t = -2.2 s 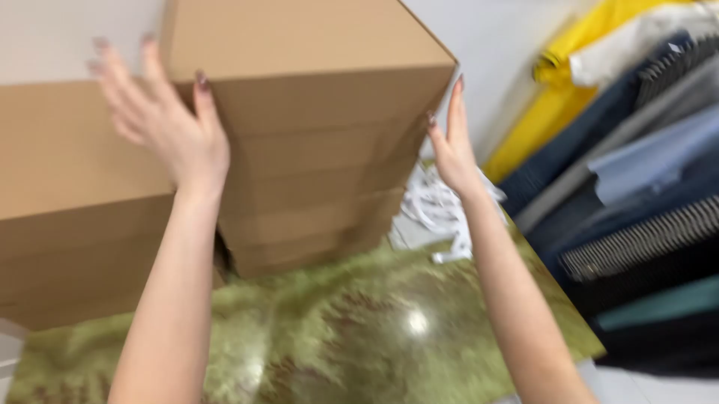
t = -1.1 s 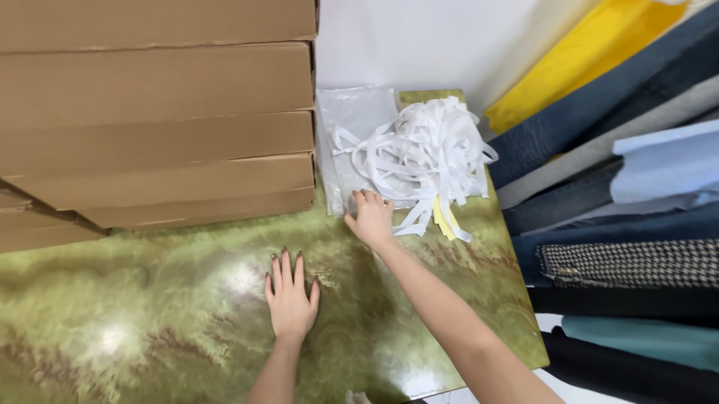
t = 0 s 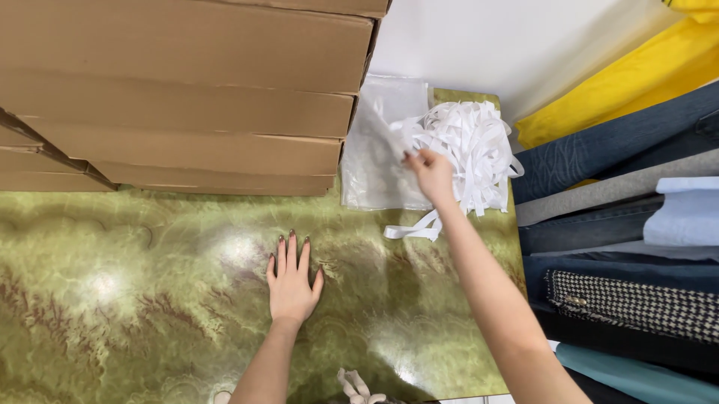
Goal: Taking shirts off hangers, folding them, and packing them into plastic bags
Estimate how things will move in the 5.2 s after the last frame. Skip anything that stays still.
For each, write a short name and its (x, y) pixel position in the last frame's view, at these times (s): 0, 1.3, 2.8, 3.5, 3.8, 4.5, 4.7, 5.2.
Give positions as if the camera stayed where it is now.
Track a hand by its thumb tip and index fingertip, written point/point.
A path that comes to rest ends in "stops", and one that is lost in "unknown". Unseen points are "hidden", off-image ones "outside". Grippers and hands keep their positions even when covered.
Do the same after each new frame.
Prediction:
clear plastic bag: (382, 146) (565, 307) (344, 310) (355, 292) (356, 292) (360, 260) stops
left hand: (319, 270)/(308, 241) (276, 327)/(280, 315) (204, 340)/(212, 344) (231, 345)/(240, 348) (224, 337)/(230, 341) (251, 385)/(250, 347) outside/(279, 372) outside
right hand: (406, 158)/(407, 161) outside (311, 361)/(342, 334) (313, 314)/(337, 288) (249, 349)/(279, 310) (281, 392)/(314, 348) outside outside

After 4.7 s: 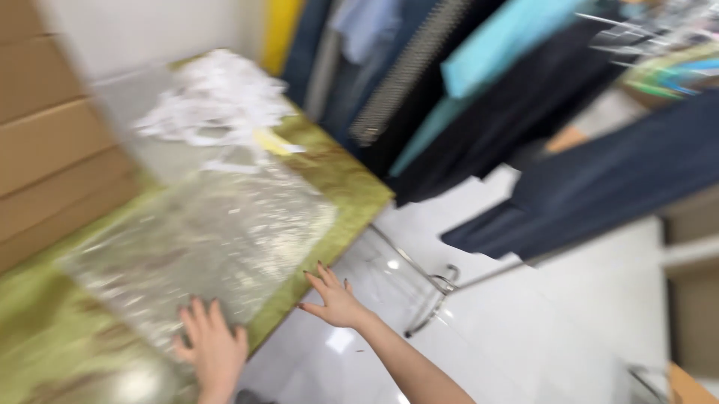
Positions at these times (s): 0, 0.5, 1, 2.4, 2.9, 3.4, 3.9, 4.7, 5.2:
navy T-shirt with red logo: (607, 180) (607, 180) (607, 180) (627, 192) (662, 201) (670, 207) (620, 274) (526, 386) (489, 337)
left hand: (239, 333)/(214, 303) (426, 303)/(421, 285) (654, 195)/(648, 178) outside outside outside (658, 211)/(649, 200) (701, 350)/(694, 349) (675, 327)/(671, 325)
right hand: (301, 305)/(307, 274) (505, 311)/(504, 290) (696, 242)/(703, 228) outside outside outside outside outside outside

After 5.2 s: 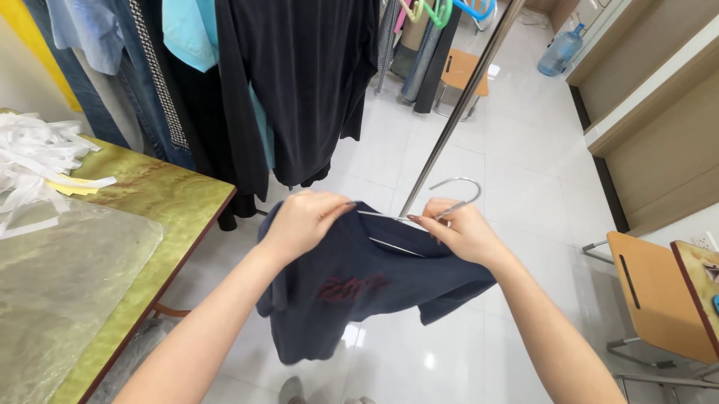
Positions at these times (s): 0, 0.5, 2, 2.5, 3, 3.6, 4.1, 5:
navy T-shirt with red logo: (354, 281) (369, 241) (346, 142) (372, 110) (355, 112) (290, 177) (233, 275) outside
silver wire hanger: (413, 222) (430, 191) (530, 7) outside outside hidden hidden hidden
left hand: (348, 206)/(352, 206) (309, 166)/(310, 169) (362, 104)/(342, 115) (382, 71)/(364, 85) (368, 70)/(356, 81) (316, 116)/(310, 122) (214, 179)/(214, 183) outside
right hand: (416, 219)/(430, 234) (457, 195)/(461, 213) outside outside outside (364, 185)/(371, 144) (276, 249)/(262, 221) outside

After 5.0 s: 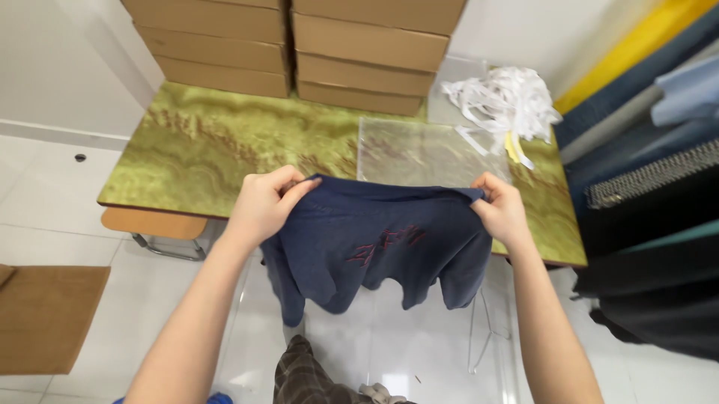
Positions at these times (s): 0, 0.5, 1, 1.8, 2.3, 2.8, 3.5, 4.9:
navy T-shirt with red logo: (380, 238) (299, 155) (301, 135) (301, 148) (302, 147) (304, 156) (299, 157) (247, 165)
left hand: (311, 185)/(304, 190) (239, 124)/(230, 122) (252, 64)/(244, 60) (265, 115)/(259, 100) (263, 111)/(258, 96) (261, 113)/(256, 99) (238, 133)/(231, 114) (210, 158)/(193, 140)
right hand: (468, 199)/(470, 194) (384, 99)/(387, 94) (367, 85)/(371, 80) (372, 141)/(381, 140) (399, 129)/(400, 131) (397, 143)/(408, 138) (410, 150)/(416, 152) (279, 125)/(301, 119)

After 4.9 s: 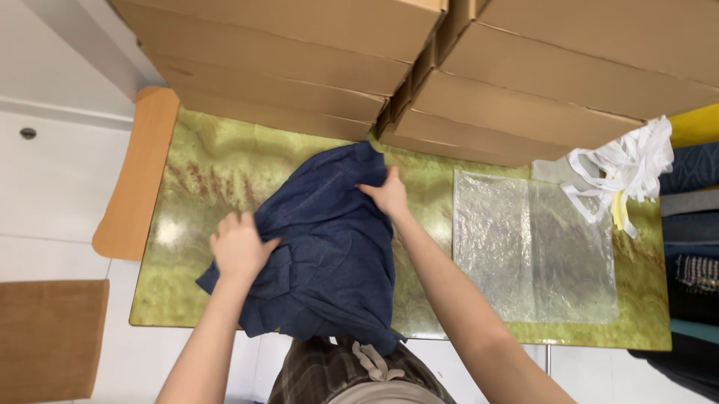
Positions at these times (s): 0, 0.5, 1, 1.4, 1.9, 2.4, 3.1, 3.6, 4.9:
navy T-shirt with red logo: (326, 252) (379, 239) (479, 243) (491, 233) (481, 234) (443, 240) (366, 210) (368, 208) (372, 206)
left hand: (277, 248)/(250, 222) (307, 202)/(297, 197) (530, 161)/(542, 150) (410, 278)/(391, 257) (383, 263)/(377, 263) (363, 233)/(335, 223) (248, 133)/(232, 118) (359, 288)/(344, 272) (280, 257)/(274, 252)
right hand: (359, 186)/(383, 171) (451, 199)/(461, 192) (560, 222)/(581, 232) (463, 255)/(490, 239) (414, 247)/(419, 242) (420, 188)/(425, 185) (424, 150)/(427, 145) (423, 245)/(410, 224) (407, 203)/(410, 202)

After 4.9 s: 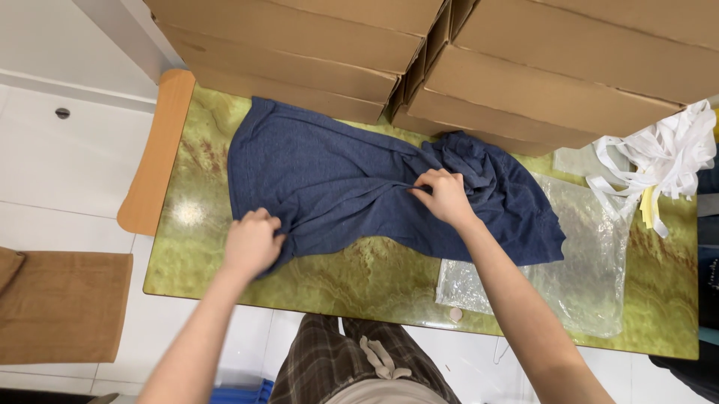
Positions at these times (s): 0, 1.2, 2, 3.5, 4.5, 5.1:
navy T-shirt with red logo: (376, 193) (390, 182) (392, 199) (353, 237) (387, 230) (378, 231)
left hand: (282, 239)/(276, 234) (262, 189)/(232, 191) (209, 182)/(190, 186) (425, 188)/(416, 167) (473, 176)/(477, 173) (443, 173)/(444, 167)
right hand: (413, 191)/(416, 190) (532, 227)/(559, 233) (594, 234)/(597, 224) (503, 171)/(504, 172) (525, 186)/(514, 173) (517, 217)/(515, 208)

